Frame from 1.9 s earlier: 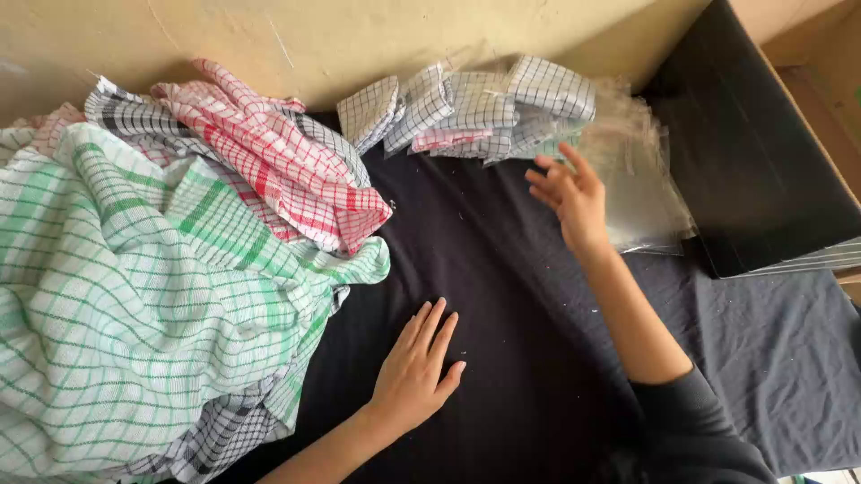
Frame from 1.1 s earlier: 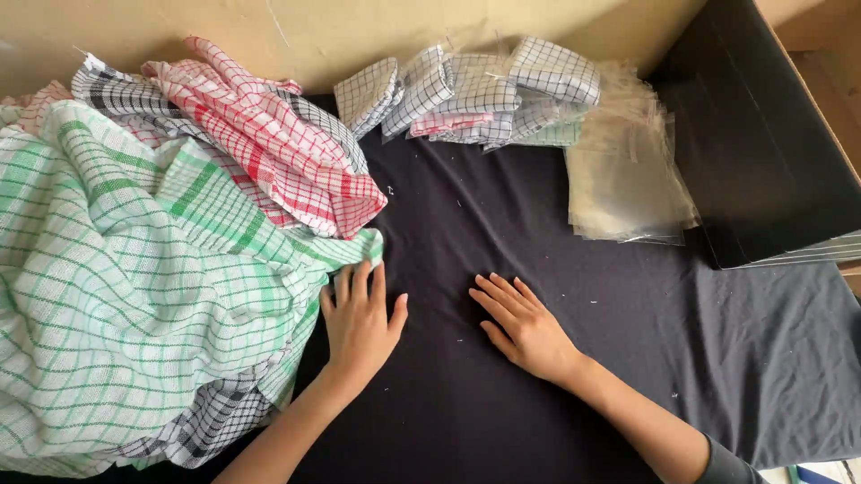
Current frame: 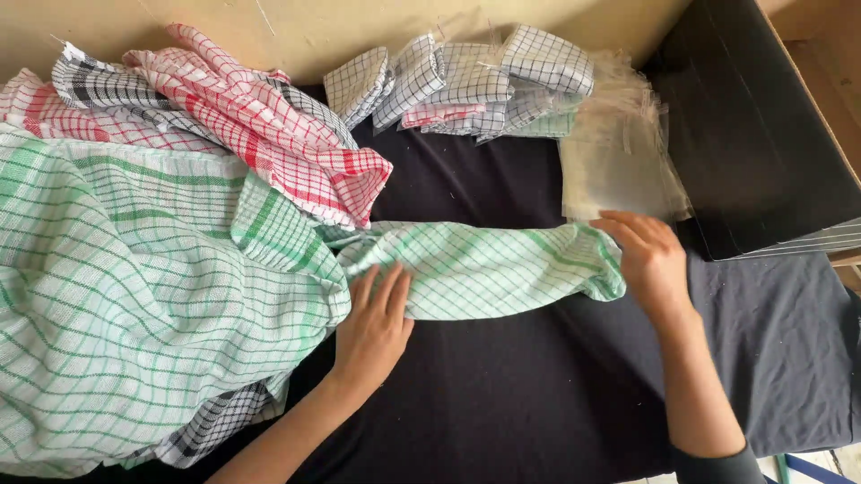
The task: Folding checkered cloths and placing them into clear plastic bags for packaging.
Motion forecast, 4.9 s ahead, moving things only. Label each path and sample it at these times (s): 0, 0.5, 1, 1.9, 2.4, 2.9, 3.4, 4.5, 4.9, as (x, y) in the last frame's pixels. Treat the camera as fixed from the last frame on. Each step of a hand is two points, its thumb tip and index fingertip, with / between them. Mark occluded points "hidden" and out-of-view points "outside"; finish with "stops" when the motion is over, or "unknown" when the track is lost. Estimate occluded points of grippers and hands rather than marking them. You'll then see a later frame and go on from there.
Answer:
green and white checkered cloth: (478, 269) (485, 296) (478, 321) (488, 368) (491, 380) (484, 370) (458, 327) (491, 362) (499, 371)
left hand: (409, 313)/(407, 274) (457, 358)/(451, 310) (468, 404)/(480, 400) outside (435, 293)/(434, 283) (409, 258)/(420, 253) (317, 208)/(326, 202) (430, 457)/(448, 424) (377, 294)/(391, 261)
right hand: (614, 234)/(596, 223) (546, 331)/(549, 329) (530, 283)/(530, 275) (523, 297)/(513, 298) (497, 296)/(488, 257) (538, 329)/(548, 323) (628, 294)/(639, 294) (587, 407)/(578, 407) (590, 296)/(595, 275)

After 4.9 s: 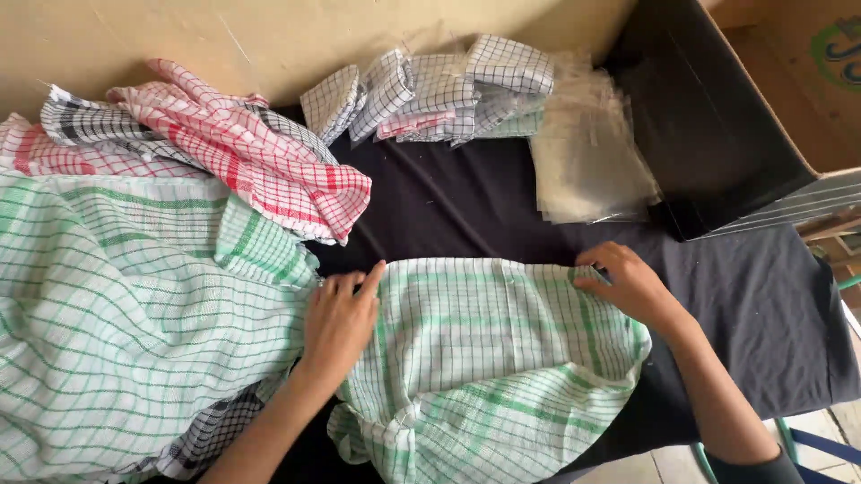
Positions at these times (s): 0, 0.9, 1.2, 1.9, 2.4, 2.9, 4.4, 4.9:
green and white checkered cloth: (491, 363) (475, 341) (472, 333) (479, 331) (478, 329) (504, 339) (495, 302) (489, 314)
left hand: (369, 300)/(380, 267) (462, 329)/(470, 280) (413, 325)/(396, 262) (440, 320)/(456, 288) (452, 326)/(461, 285) (448, 328)/(453, 286) (362, 258)/(371, 264) (381, 368)/(340, 380)
right hand: (575, 285)/(579, 264) (470, 309)/(462, 277) (533, 261)/(538, 223) (529, 363)/(524, 356) (519, 386)/(502, 362) (709, 457)/(656, 391) (579, 259)/(592, 252) (582, 260)/(598, 247)

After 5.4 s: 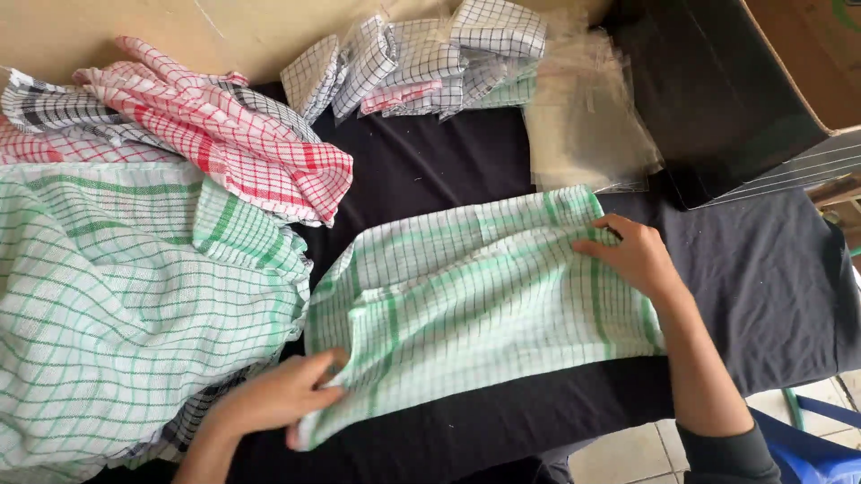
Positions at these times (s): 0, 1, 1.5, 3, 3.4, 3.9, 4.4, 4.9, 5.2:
green and white checkered cloth: (484, 307) (480, 313) (474, 300) (475, 298) (471, 302) (476, 302) (479, 312) (477, 325) (478, 328)
left hand: (342, 394)/(349, 373) (328, 272)/(328, 267) (306, 259)/(296, 250) (436, 313)/(422, 259) (421, 284)/(426, 250) (333, 247)/(329, 227) (315, 302)/(338, 287) (340, 366)/(339, 355) (423, 316)/(431, 298)
right hand: (574, 245)/(594, 227) (602, 251)/(603, 239) (575, 212)/(584, 188) (571, 300)/(575, 253) (556, 244)/(551, 216) (566, 221)/(568, 204) (629, 262)/(619, 251) (657, 341)/(637, 315) (564, 307)/(548, 269)

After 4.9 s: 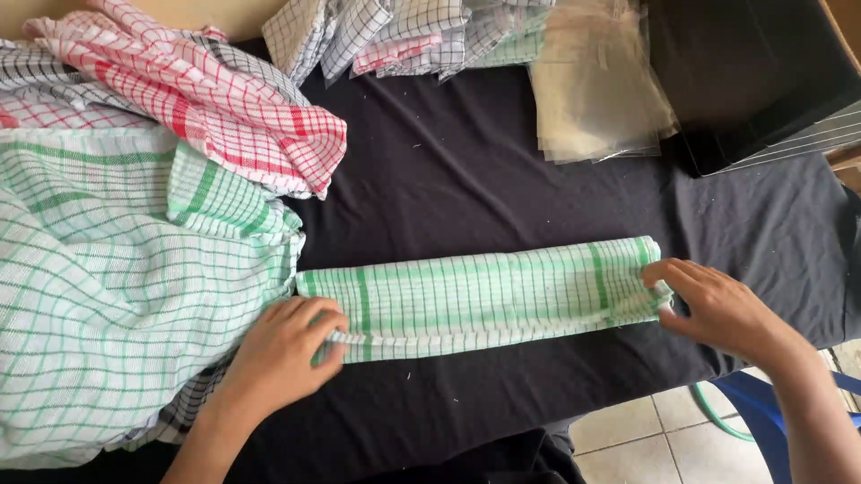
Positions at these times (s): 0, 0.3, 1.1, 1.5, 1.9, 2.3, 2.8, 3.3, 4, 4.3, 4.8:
green and white checkered cloth: (482, 300) (484, 303) (482, 303) (482, 303) (472, 311) (433, 316) (473, 306) (483, 304) stops
left hand: (341, 345)/(340, 334) (427, 293)/(435, 274) (333, 312)/(309, 331) (332, 318)/(302, 298) (306, 342)/(307, 292) (314, 335)/(281, 273) (521, 341)/(530, 270) (429, 272)/(435, 245) (435, 294)/(452, 268) (460, 321)/(440, 268) (423, 294)/(399, 287)
right hand: (665, 312)/(645, 285) (572, 280)/(557, 241) (530, 279)/(533, 227) (517, 280)/(519, 227) (508, 285)/(508, 233) (481, 300)/(474, 247) (518, 273)/(496, 275) (537, 266)/(532, 259) (543, 273)/(549, 244) (483, 317)/(488, 262) (518, 293)/(530, 243)

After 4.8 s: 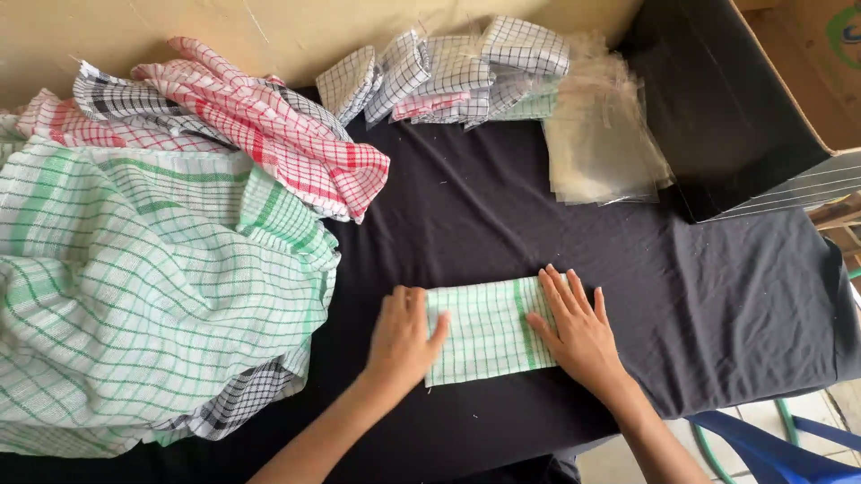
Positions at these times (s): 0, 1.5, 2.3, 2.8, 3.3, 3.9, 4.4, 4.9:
green and white checkered cloth: (500, 328) (490, 315) (481, 312) (477, 309) (477, 309) (477, 312) (477, 315) (467, 316)
clear plastic bag: hidden hidden hidden hidden hidden (606, 141) (549, 200) (452, 263)
left hand: (446, 312)/(424, 305) (509, 300)/(501, 248) (456, 266)/(454, 249) (459, 351)/(482, 298) (490, 327)/(495, 298) (503, 351)/(511, 301) (496, 341)/(495, 289) (427, 253)/(434, 249)
right hand: (531, 318)/(542, 272) (500, 266)/(511, 291) (496, 268)/(507, 276) (497, 269)/(504, 269) (497, 269)/(504, 267) (593, 222)/(584, 210) (531, 251)/(517, 245) (461, 351)/(455, 352)

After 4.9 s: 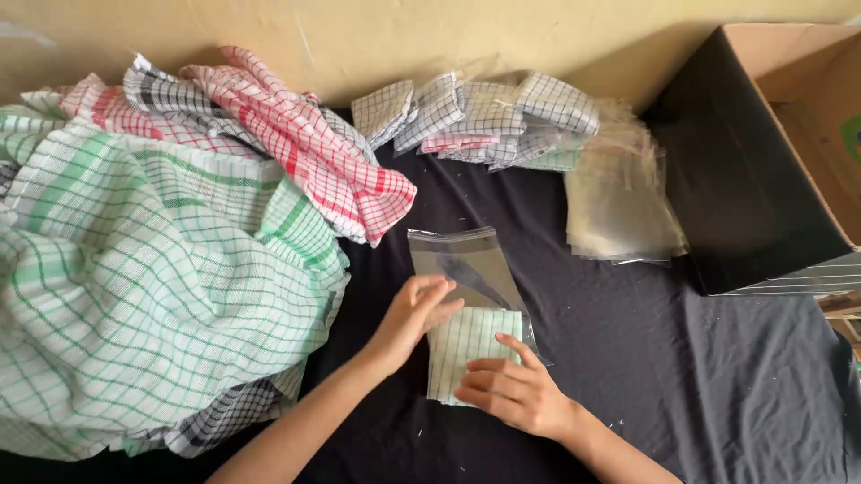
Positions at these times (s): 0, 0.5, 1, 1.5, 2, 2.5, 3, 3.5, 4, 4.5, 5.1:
green and white checkered cloth: (475, 355) (475, 355) (475, 358) (478, 356) (492, 348) (490, 318) (498, 315) (534, 287) (496, 324) (507, 345) (508, 350)
clear plastic bag: (471, 298) (471, 334) (439, 357) (442, 267) (440, 269) (466, 373) (425, 393) (423, 383) (418, 395) (410, 402) (403, 394)
left hand: (444, 285)/(448, 281) (453, 298)/(448, 286) (468, 313)/(477, 302) (428, 288)/(431, 267) (429, 285)/(434, 258) (452, 330)/(472, 328) (447, 339)/(454, 332) (447, 342)/(441, 313) (457, 327)/(458, 318) (463, 322)/(464, 312) (440, 281)/(471, 304)
right hand: (465, 393)/(460, 393) (566, 296)/(550, 291) (505, 311)/(506, 307) (497, 341)/(508, 324) (511, 328)/(512, 301) (522, 309)/(506, 298) (506, 318)/(509, 294) (553, 293)/(561, 283) (504, 323)/(519, 321) (502, 335)/(527, 339) (505, 345)/(513, 328)

